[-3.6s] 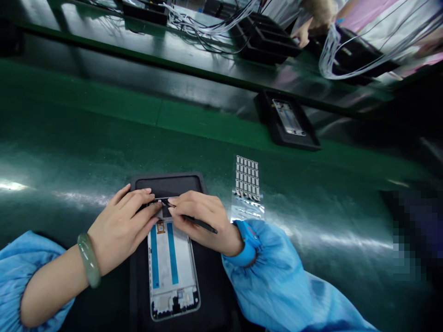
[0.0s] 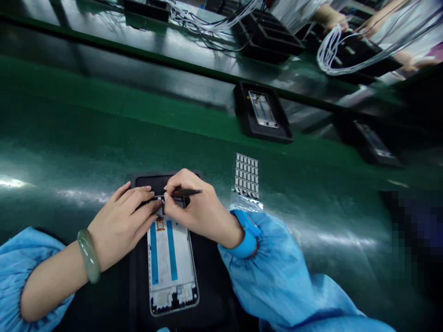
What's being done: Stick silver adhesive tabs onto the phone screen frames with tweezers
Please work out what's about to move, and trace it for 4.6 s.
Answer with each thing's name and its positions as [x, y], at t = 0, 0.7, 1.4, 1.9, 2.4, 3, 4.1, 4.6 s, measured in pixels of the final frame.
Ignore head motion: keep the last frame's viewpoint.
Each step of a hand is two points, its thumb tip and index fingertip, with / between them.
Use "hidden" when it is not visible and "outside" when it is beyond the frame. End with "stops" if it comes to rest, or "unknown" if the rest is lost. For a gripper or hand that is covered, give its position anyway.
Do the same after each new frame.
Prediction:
black tweezers: [181, 193] [180, 186] [179, 198] [188, 185] [186, 188] [172, 200] [330, 202] [293, 214]
phone screen frame with blue strips: [172, 255] [172, 255] [172, 255] [172, 255] [172, 255] [172, 255] [172, 255] [179, 265]
right hand: [171, 198]/[168, 198] [167, 192]/[166, 188] [168, 197]/[166, 199] [172, 191]/[173, 187] [171, 192]/[171, 191] [167, 200]/[163, 204] [301, 195]/[302, 190] [278, 213]/[271, 204]

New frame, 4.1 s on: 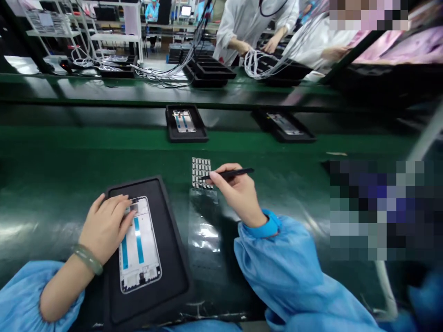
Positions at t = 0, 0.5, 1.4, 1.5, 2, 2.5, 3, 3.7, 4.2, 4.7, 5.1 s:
black tweezers: [228, 173] [217, 188] [172, 207] [172, 208] [172, 215] [172, 215] [173, 209] [205, 179] [238, 165] [233, 176] [234, 178]
black plastic tray: [144, 251] [144, 251] [144, 251] [144, 251] [144, 251] [144, 251] [144, 251] [144, 251] [131, 222] [87, 130] [88, 119]
phone screen frame with blue strips: [138, 244] [138, 241] [138, 232] [138, 231] [135, 225] [133, 224] [135, 230] [138, 243] [128, 228] [82, 128] [82, 119]
right hand: [211, 173]/[217, 171] [204, 189]/[206, 186] [153, 215]/[154, 204] [153, 216]/[153, 204] [155, 219]/[153, 214] [153, 220]/[150, 212] [154, 213]/[153, 205] [185, 177]/[189, 175] [223, 162]/[226, 161] [221, 172]/[225, 174] [224, 175]/[227, 174]

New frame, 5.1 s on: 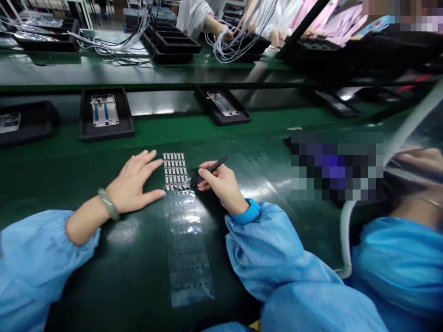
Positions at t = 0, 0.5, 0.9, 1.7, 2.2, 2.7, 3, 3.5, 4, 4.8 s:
black tweezers: [209, 171] [213, 167] [217, 165] [211, 166] [212, 167] [171, 183] [149, 195] [149, 199] [153, 194] [148, 202]
black plastic tray: [107, 113] [107, 113] [107, 113] [107, 120] [109, 139] [144, 245] [149, 262] stops
phone screen frame with blue strips: [105, 111] [105, 111] [105, 111] [107, 119] [108, 138] [143, 244] [145, 261] stops
small silver adhesive tab: hidden [195, 175] [195, 175] [189, 177] [189, 180] [142, 201] [116, 214] [117, 215] [120, 210] [115, 218]
left hand: [163, 191]/[162, 160] [191, 197]/[188, 174] [102, 140]/[98, 128] [96, 148]/[99, 142] [101, 172]/[106, 171] [142, 322]/[147, 326] [117, 276]/[129, 267] [109, 244]/[117, 228] [119, 214]/[122, 213] [116, 248]/[118, 229]
right hand: [198, 169]/[201, 166] [208, 164]/[209, 160] [209, 162]/[210, 158] [203, 163]/[205, 158] [201, 165]/[204, 162] [161, 186]/[162, 183] [131, 202]/[138, 196] [132, 203]/[137, 202] [137, 195]/[142, 197] [129, 207]/[134, 207]

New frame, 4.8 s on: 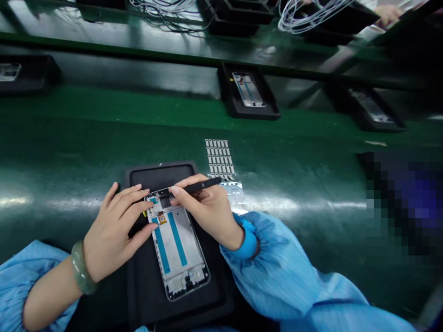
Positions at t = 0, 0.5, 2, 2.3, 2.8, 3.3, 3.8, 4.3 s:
black tweezers: [194, 187] [189, 189] [198, 181] [187, 177] [182, 185] [179, 187] [178, 191] [177, 192]
left hand: [150, 222]/[153, 205] [149, 220]/[155, 206] [158, 218]/[160, 201] [158, 220]/[159, 202] [159, 219]/[159, 198] stops
right hand: [173, 188]/[177, 189] [171, 190]/[174, 190] [179, 180]/[180, 176] [168, 180]/[171, 175] [167, 190]/[167, 186] [166, 191]/[164, 188] [166, 193]/[164, 191] [166, 194]/[161, 194]

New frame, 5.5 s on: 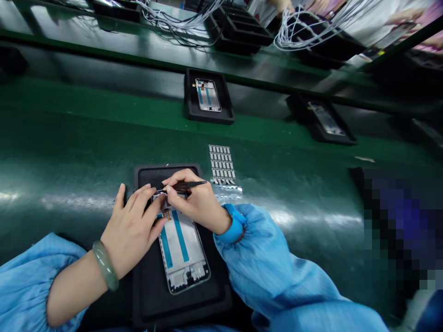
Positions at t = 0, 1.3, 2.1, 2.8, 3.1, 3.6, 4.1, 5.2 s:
black tweezers: [183, 185] [179, 181] [178, 186] [180, 185] [178, 181] [187, 175] [183, 181] [186, 182]
right hand: [171, 188]/[169, 186] [169, 185]/[168, 183] [169, 188]/[166, 187] [168, 187]/[166, 186] [165, 186]/[165, 182] [173, 180]/[176, 177] [170, 187]/[173, 183] [173, 184]/[174, 182]

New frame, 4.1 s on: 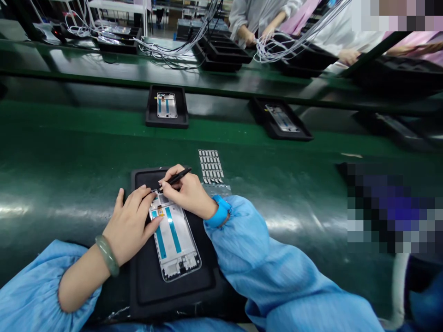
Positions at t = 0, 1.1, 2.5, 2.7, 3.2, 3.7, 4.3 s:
black tweezers: [174, 179] [175, 179] [171, 180] [173, 178] [206, 161] [266, 158] [248, 163]
black plastic tray: [174, 238] [174, 238] [174, 238] [174, 238] [173, 238] [110, 193] [58, 95]
phone screen frame with blue strips: [174, 234] [174, 234] [174, 234] [174, 234] [175, 236] [109, 190] [54, 93]
left hand: [159, 216]/[156, 195] [160, 216]/[157, 195] [160, 216]/[158, 195] [160, 216]/[158, 195] [189, 226]/[182, 215] [141, 197]/[138, 193] [75, 126]/[62, 111]
right hand: [163, 185]/[165, 182] [165, 182]/[166, 180] [161, 185]/[161, 181] [161, 182]/[163, 179] [191, 158]/[196, 159] [248, 153]/[252, 155] [232, 160]/[236, 162]

